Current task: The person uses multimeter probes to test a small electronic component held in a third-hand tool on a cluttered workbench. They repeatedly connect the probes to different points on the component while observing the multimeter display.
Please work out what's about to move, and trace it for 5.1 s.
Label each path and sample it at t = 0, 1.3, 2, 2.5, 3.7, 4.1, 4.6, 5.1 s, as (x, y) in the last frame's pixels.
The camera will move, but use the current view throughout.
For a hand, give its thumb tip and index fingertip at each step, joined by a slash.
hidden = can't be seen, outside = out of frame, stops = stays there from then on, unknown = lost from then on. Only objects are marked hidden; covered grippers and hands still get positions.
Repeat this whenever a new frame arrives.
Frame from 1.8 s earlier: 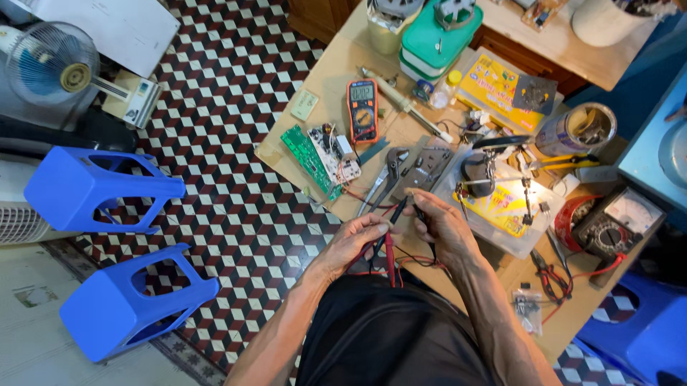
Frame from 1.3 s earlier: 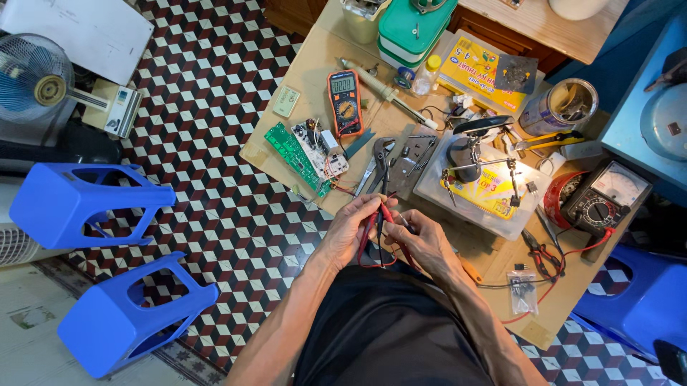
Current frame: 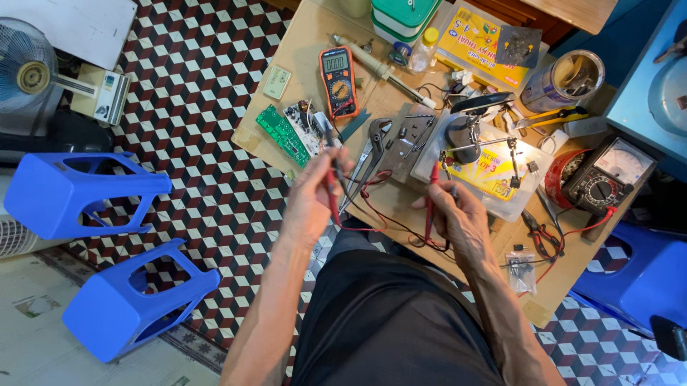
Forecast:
red test probe: (332, 198) (446, 282) (432, 272) (439, 275) hidden hidden (412, 240) (417, 255)
red test probe: (432, 198) (623, 239) (553, 246) (514, 231) (475, 189) (466, 209) (449, 214) (452, 223)
black test probe: (335, 161) (459, 241) (451, 225) (468, 238) hidden (464, 255) (461, 261) (459, 263)
black test probe: hidden (602, 272) (549, 271) (523, 255) (492, 209) (493, 215) (478, 221) (480, 224)
left hand: (322, 160)/(333, 152) (441, 256)/(460, 252) (439, 236)/(454, 231) (457, 239)/(471, 241) (473, 247)/(471, 237) (424, 210)/(430, 203) (430, 205)/(439, 193) (448, 207)/(448, 201)
right hand: (439, 188)/(430, 194) (648, 248)/(621, 230) (564, 254)/(546, 238) (522, 244)/(501, 230) (475, 212)/(476, 206) (477, 219)/(474, 216) (463, 228)/(462, 225) (465, 228)/(462, 225)

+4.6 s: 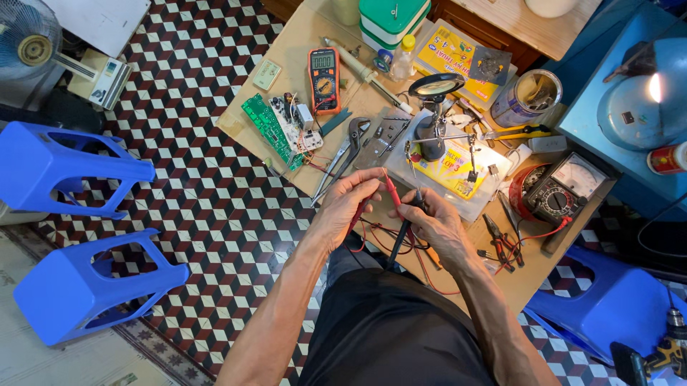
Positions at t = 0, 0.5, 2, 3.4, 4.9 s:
red test probe: (357, 214) (361, 228) (378, 209) (283, 242) (291, 278)
red test probe: (393, 193) (395, 201) (414, 225) (500, 236) (481, 243)
black test probe: (400, 238) (398, 239) (412, 196) (281, 188) (482, 303)
black test probe: (419, 200) (419, 203) (446, 207) (518, 258) (498, 287)
left hand: (375, 181)/(386, 174) (390, 183)/(394, 183) (405, 213)/(404, 205) (291, 193)/(296, 189) (239, 250)/(287, 231)
right hand: (404, 206)/(405, 205) (405, 205)/(404, 204) (439, 171)/(422, 161) (492, 252)/(485, 246) (508, 292)/(488, 304)

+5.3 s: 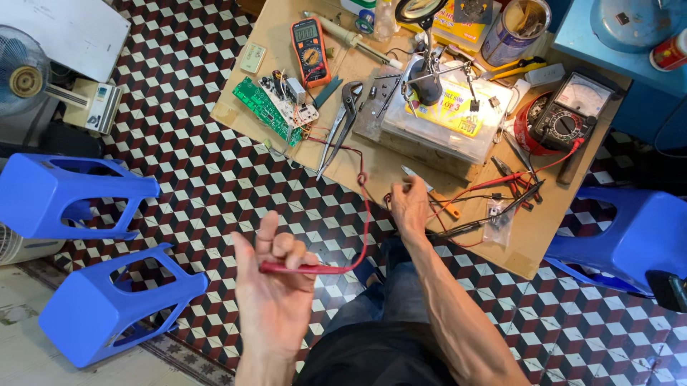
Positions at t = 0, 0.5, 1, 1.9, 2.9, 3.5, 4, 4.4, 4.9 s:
red test probe: (295, 268) (359, 243) (342, 219) (400, 188) hidden (454, 153) (444, 155) (437, 157) (435, 162)
red test probe: (496, 181) (496, 181) (496, 181) (496, 181) (493, 170) (511, 151) (472, 139) (464, 133) (468, 141)
black test probe: (462, 229) (384, 214) (455, 270) (442, 171) (448, 152) hidden hidden hidden hidden
black test probe: (523, 197) (523, 197) (523, 197) (525, 204) (522, 171) (551, 145) (505, 139) (484, 121) (480, 107)
left hand: (235, 233)/(278, 217) (363, 183)/(376, 190) (352, 170)/(362, 178) (418, 181)/(411, 166) (435, 146)/(438, 148) (484, 153)/(480, 149) (466, 154)/(463, 160) (458, 150)/(453, 155) (459, 156)/(453, 159)
right hand: (393, 178)/(399, 177) (384, 214)/(384, 209) (475, 281)/(459, 262) (505, 208)/(513, 215) (496, 173)/(494, 180) (518, 151)/(515, 160) (502, 141)/(497, 147) (476, 127)/(470, 132) (500, 128)/(486, 120)

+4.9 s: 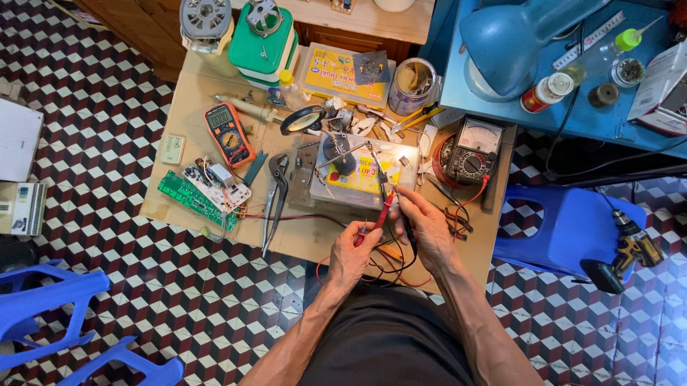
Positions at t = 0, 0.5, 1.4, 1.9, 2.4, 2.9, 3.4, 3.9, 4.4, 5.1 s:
red test probe: (359, 238) (353, 242) hidden hidden hidden (351, 249) stops
red test probe: (384, 211) (381, 215) (397, 223) (398, 234) (400, 245) stops
black test probe: (383, 186) (383, 191) (377, 185) (377, 216) (389, 222) (382, 228) (379, 228) (379, 229) stops
left hand: (378, 231)/(375, 229) (374, 235)/(371, 232) (384, 195)/(371, 190) (389, 224)/(380, 220) (366, 225)/(365, 219) (355, 223)/(361, 216) (351, 224)/(355, 218) stops
right hand: (406, 201)/(396, 190) (402, 202)/(391, 192) (409, 211)/(399, 206) (406, 222)/(398, 218) (407, 224)/(401, 220) stops

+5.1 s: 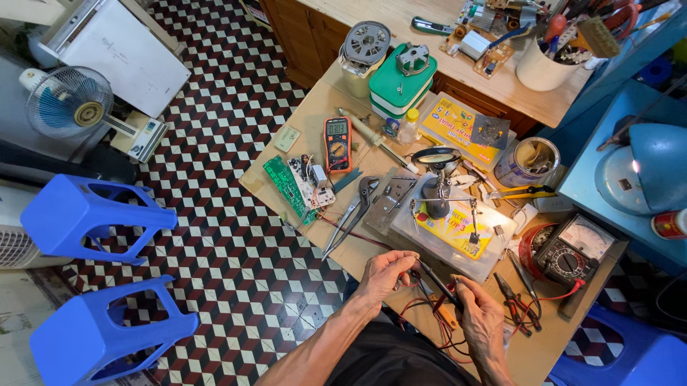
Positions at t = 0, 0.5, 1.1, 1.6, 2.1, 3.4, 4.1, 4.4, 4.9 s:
red test probe: (397, 283) (398, 284) (399, 283) (398, 284) hidden hidden hidden (441, 278) (462, 296)
red test probe: (440, 301) (440, 301) (440, 301) (440, 301) (440, 301) (440, 301) (440, 313) (439, 319) (439, 328)
black test probe: (435, 280) (437, 281) (438, 281) (438, 284) (436, 285) (473, 305) (459, 294) (454, 282) (475, 307)
left hand: (410, 259)/(417, 259) (411, 260)/(418, 259) (412, 259)/(418, 260) (413, 261)/(419, 261) (411, 260)/(418, 259) (463, 266)/(466, 274) (461, 287)/(464, 298) (456, 288)/(464, 282) (487, 302)/(481, 316)
right hand: (462, 287)/(456, 279) (463, 289)/(456, 281) (463, 288)/(457, 280) (464, 291)/(456, 283) (461, 292)/(451, 284) (499, 316)/(489, 304) (499, 305)/(487, 293) (533, 313)/(519, 308) (514, 281)/(500, 278)

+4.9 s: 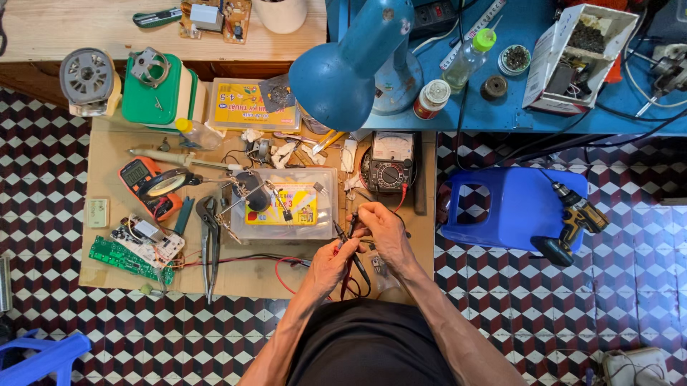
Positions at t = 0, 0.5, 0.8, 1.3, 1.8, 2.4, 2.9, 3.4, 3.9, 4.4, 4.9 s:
red test probe: (335, 250) (329, 255) (334, 256) (346, 246) (345, 257) (346, 247) (334, 240) (321, 233) (317, 238) (296, 239) (279, 259)
red test probe: (346, 279) (342, 281) hidden hidden hidden hidden hidden hidden hidden (369, 242) (369, 242)
black test probe: (350, 251) (344, 256) (349, 259) (362, 247) (359, 258) (361, 249) (360, 237) (337, 222) (332, 227) (311, 231) (299, 244)
left hand: (354, 242)/(362, 252) (345, 245)/(353, 255) (350, 245)/(357, 255) (362, 237)/(369, 250) (360, 247)/(366, 260) (363, 236)/(370, 250) (363, 232)/(367, 246) (341, 222)/(351, 231) (332, 219)/(344, 231) (311, 223)/(321, 229) (297, 241)/(301, 235)
right hand: (364, 211)/(357, 212) (397, 177)/(401, 174) (406, 170)/(405, 165) (405, 166)/(406, 161) (405, 160)/(408, 157) (401, 163)/(404, 159) (357, 198)/(345, 201) (362, 219)/(354, 205) (359, 217)/(351, 212) (396, 210)/(387, 207) (414, 235)/(404, 234)

